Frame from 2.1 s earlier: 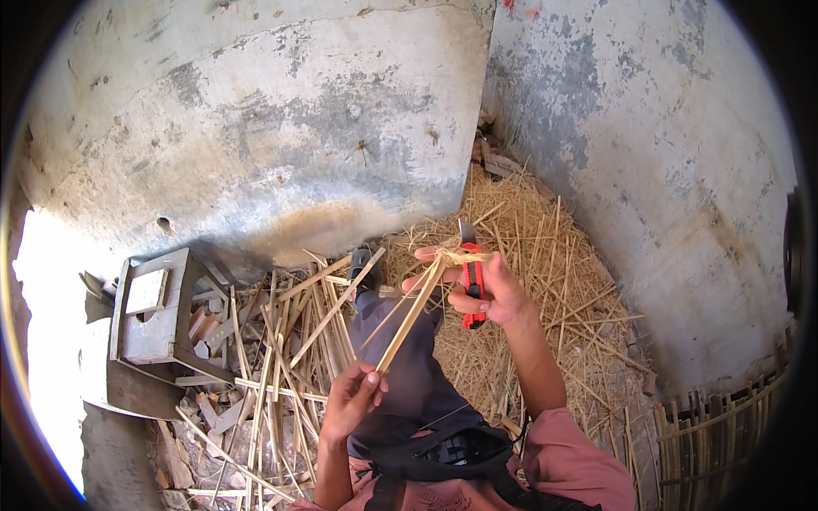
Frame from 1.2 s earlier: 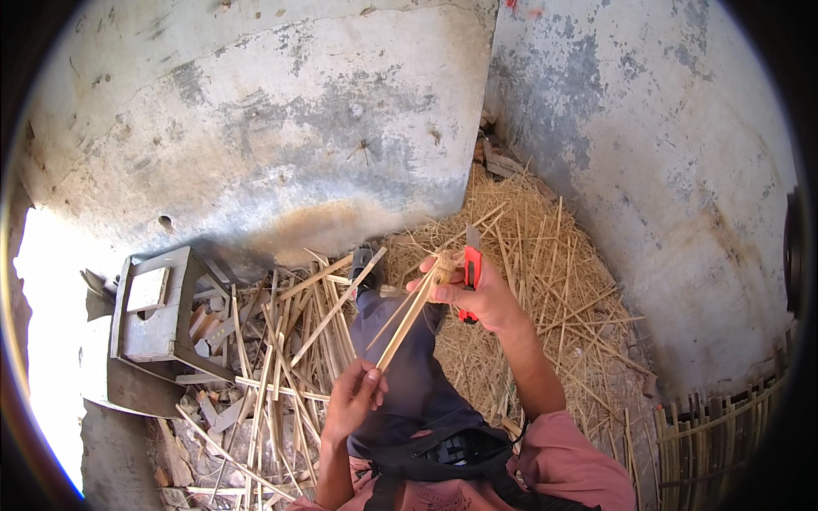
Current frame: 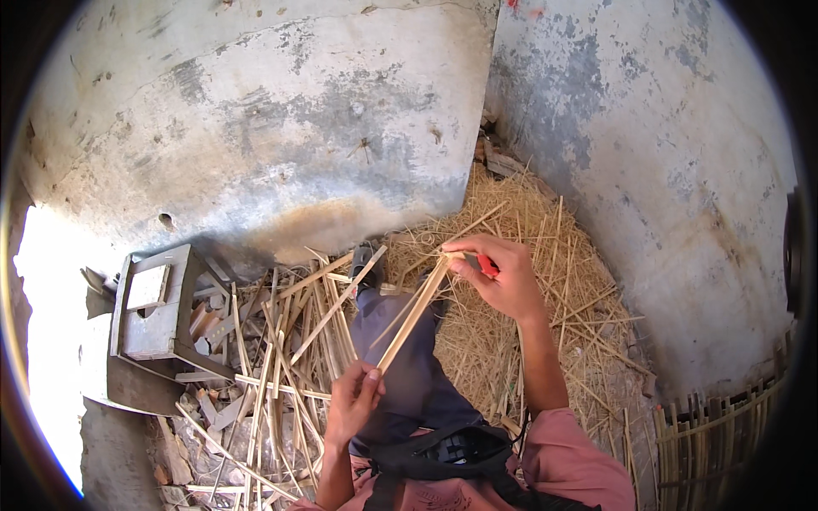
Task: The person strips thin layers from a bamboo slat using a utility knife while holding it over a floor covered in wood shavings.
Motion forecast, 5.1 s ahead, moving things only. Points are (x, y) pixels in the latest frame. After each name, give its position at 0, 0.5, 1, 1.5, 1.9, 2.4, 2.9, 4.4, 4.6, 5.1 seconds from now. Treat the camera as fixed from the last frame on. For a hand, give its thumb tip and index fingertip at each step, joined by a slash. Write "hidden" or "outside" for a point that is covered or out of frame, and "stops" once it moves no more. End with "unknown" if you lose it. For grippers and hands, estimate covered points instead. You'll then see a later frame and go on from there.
red utility knife: (487, 266) (490, 247) (472, 262) (469, 264) (484, 261) (485, 271) (468, 267) (505, 301) stops
left hand: (375, 371)/(380, 380) (372, 375)/(377, 383) (369, 372)/(371, 372) (372, 377)/(366, 370) (373, 378)/(362, 371) (375, 370)/(369, 366) (365, 366)/(375, 372) (452, 349)/(417, 262) (434, 317)/(428, 291) (428, 319)/(427, 296)
right hand: (453, 264)/(452, 237) (460, 248)/(458, 238) (458, 265)/(459, 246) (460, 268)/(456, 250) (461, 264)/(461, 279) (462, 263)/(467, 277) (454, 263)/(450, 247) (457, 315)/(445, 284) (455, 316)/(447, 285) (455, 323)/(450, 291)

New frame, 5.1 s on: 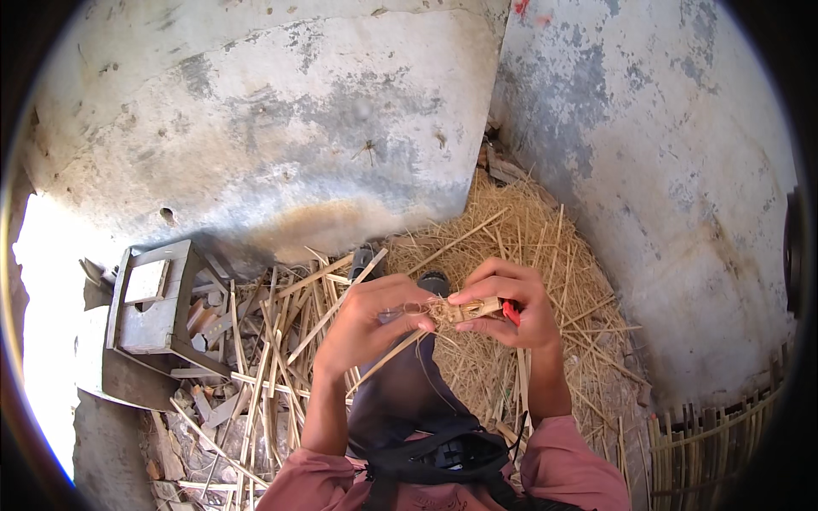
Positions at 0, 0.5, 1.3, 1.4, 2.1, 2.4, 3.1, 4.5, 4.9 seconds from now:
bamboo slat with frayed end: (412, 339) (408, 279) (394, 264) (397, 266) (451, 258) (456, 256) (457, 264) (411, 315) (432, 291)
red utility knife: (511, 310) (513, 281) (514, 288) (512, 289) (483, 298) (482, 296) (488, 293) (465, 302) (470, 293)
left hand: (431, 323)/(431, 300) (405, 260)/(415, 249) (389, 252)/(380, 238) (394, 253)/(384, 238) (439, 277)/(429, 255) (433, 279)/(441, 256) (434, 289)/(431, 271) (430, 234)/(446, 219) (421, 323)/(412, 301)
right hand: (458, 328)/(454, 296) (467, 284)/(471, 240) (472, 287)/(469, 269) (471, 287)/(468, 271) (429, 301)/(444, 280) (432, 291)/(448, 289) (441, 289)/(454, 277) (424, 303)/(423, 290) (432, 292)/(429, 281)

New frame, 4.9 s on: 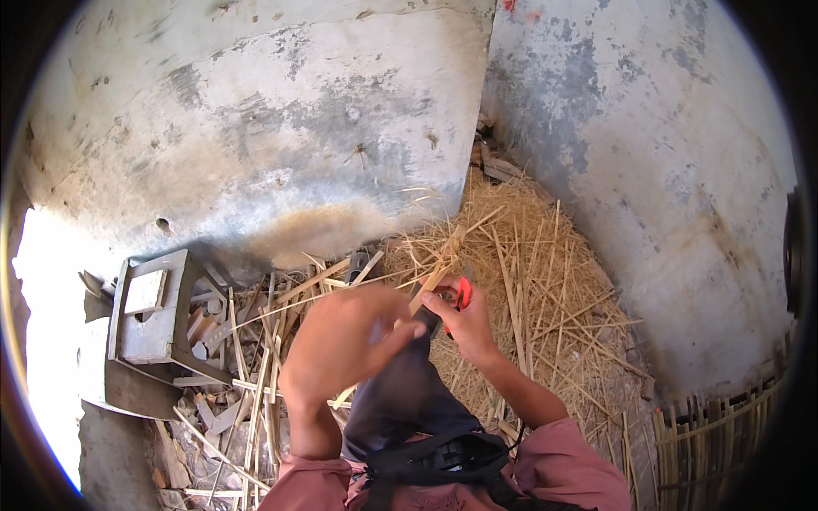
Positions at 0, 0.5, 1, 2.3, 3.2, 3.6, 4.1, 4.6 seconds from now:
bamboo slat with frayed end: (424, 293) (402, 319) (403, 321) (405, 311) (413, 331) (408, 334) stops
red utility knife: (463, 294) (457, 299) (454, 303) (493, 290) (497, 276) (509, 271) (496, 277) (473, 290)
left hand: (412, 327)/(402, 304) (427, 252)/(420, 236) (452, 231)/(446, 213) (390, 342)/(392, 335) (390, 362)/(388, 351) (383, 365)/(379, 355) (375, 369)/(372, 363) (385, 363)/(383, 358)
right hand: (424, 294)/(422, 283) (415, 303)/(414, 294) (414, 308)/(413, 300) (464, 283)/(467, 264) (467, 273)/(470, 247) (483, 264)/(478, 254) (468, 283)/(464, 250) (436, 309)/(445, 265)

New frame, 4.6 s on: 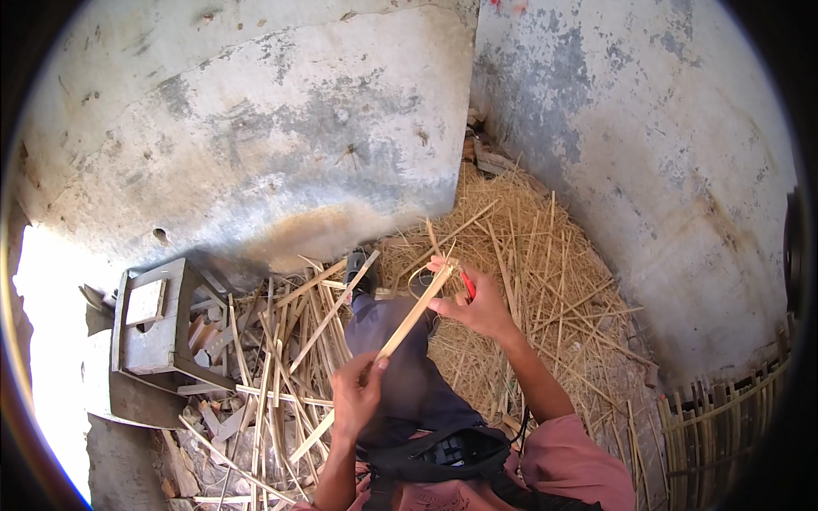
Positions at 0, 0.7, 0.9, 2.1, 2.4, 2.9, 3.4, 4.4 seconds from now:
bamboo slat with frayed end: (400, 332) (407, 325) (406, 322) (410, 343) (414, 343) (412, 327) (408, 328) (401, 339)
red utility knife: (468, 285) (457, 290) (466, 275) (499, 259) (478, 269) (503, 262) (497, 267) (478, 277)
left hand: (384, 362)/(381, 357) (391, 355)/(388, 351) (387, 357)/(388, 353) (376, 368)/(388, 378) (381, 367)/(397, 380) (380, 360)/(394, 375) (377, 361)/(388, 384) (365, 366)/(367, 379)
right hand: (431, 306)/(438, 262) (427, 282)/(417, 275) (440, 273)/(434, 255) (472, 254)/(463, 255) (464, 263)/(451, 269) (462, 273)/(467, 242) (455, 275)/(470, 256) (458, 280)/(478, 285)

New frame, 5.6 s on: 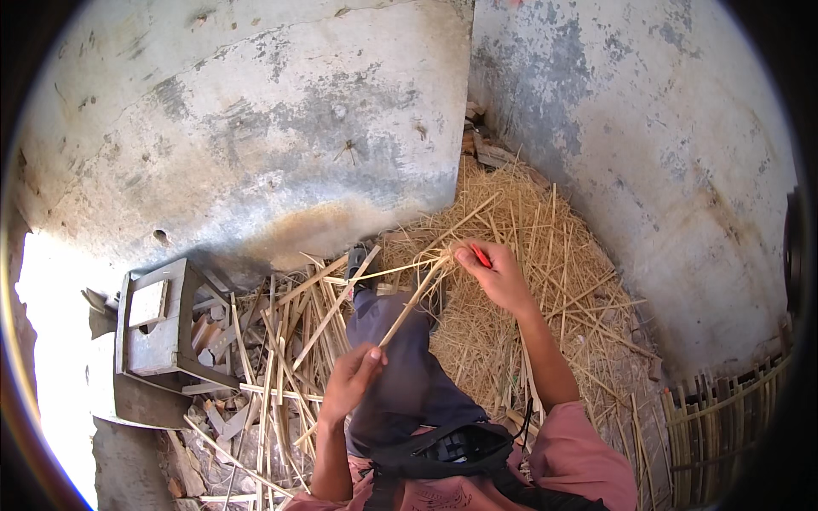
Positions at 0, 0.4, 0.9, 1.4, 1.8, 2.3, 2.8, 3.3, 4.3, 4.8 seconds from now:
bamboo slat with frayed end: (401, 317) (406, 320) (412, 335) (410, 330) (411, 323) (399, 313) (404, 302) (412, 306) (419, 313) (410, 310)
red utility knife: (481, 255) (501, 249) (503, 264) (498, 263) (498, 261) (527, 237) (456, 292) (442, 301) (493, 266) (519, 254)
left hand: (377, 349)/(385, 364) (383, 354)/(384, 359) (387, 360)/(383, 363) (387, 359)/(385, 360) (388, 357)/(389, 363) (378, 358)/(380, 360) (392, 344)/(388, 343) (400, 346)/(400, 346) (405, 362)/(408, 361) (396, 355)/(398, 355)
right hand: (457, 252)/(451, 249) (471, 251)/(464, 224) (479, 265)/(458, 248) (460, 283)/(462, 246) (452, 273)/(465, 246) (504, 229)/(506, 219) (446, 295)/(454, 281) (428, 311)/(441, 292) (471, 257)/(473, 250) (527, 232)/(504, 232)

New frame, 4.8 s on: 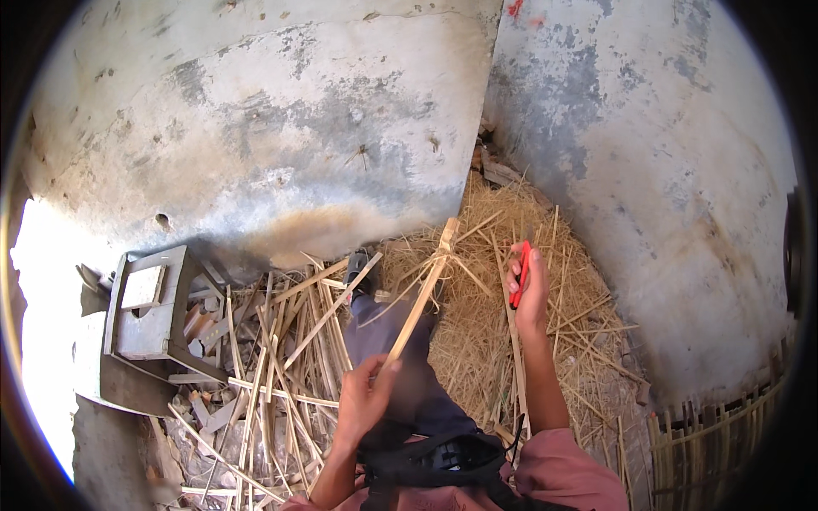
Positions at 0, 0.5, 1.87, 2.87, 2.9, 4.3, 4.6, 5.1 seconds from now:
bamboo slat with frayed end: (412, 319) (419, 311) (421, 317) (430, 320) (430, 320) (415, 313) (411, 315) (420, 318)
red utility knife: (521, 272) (441, 314) (522, 273) (512, 267) (512, 268) (509, 280) (465, 316) (474, 303)
left hand: (395, 363)/(396, 363) (397, 343)/(417, 355) (393, 355)/(412, 367) (408, 361)/(416, 353) (409, 361)/(417, 353) (396, 356)/(405, 351) (396, 354)/(393, 343) (410, 357)/(399, 335)
right hand: (531, 251)/(508, 250) (429, 320)/(437, 304) (486, 264)/(488, 246) (474, 257)/(481, 254) (474, 257)/(481, 255) (470, 268)/(481, 259) (437, 322)/(450, 302) (437, 297)/(437, 292)

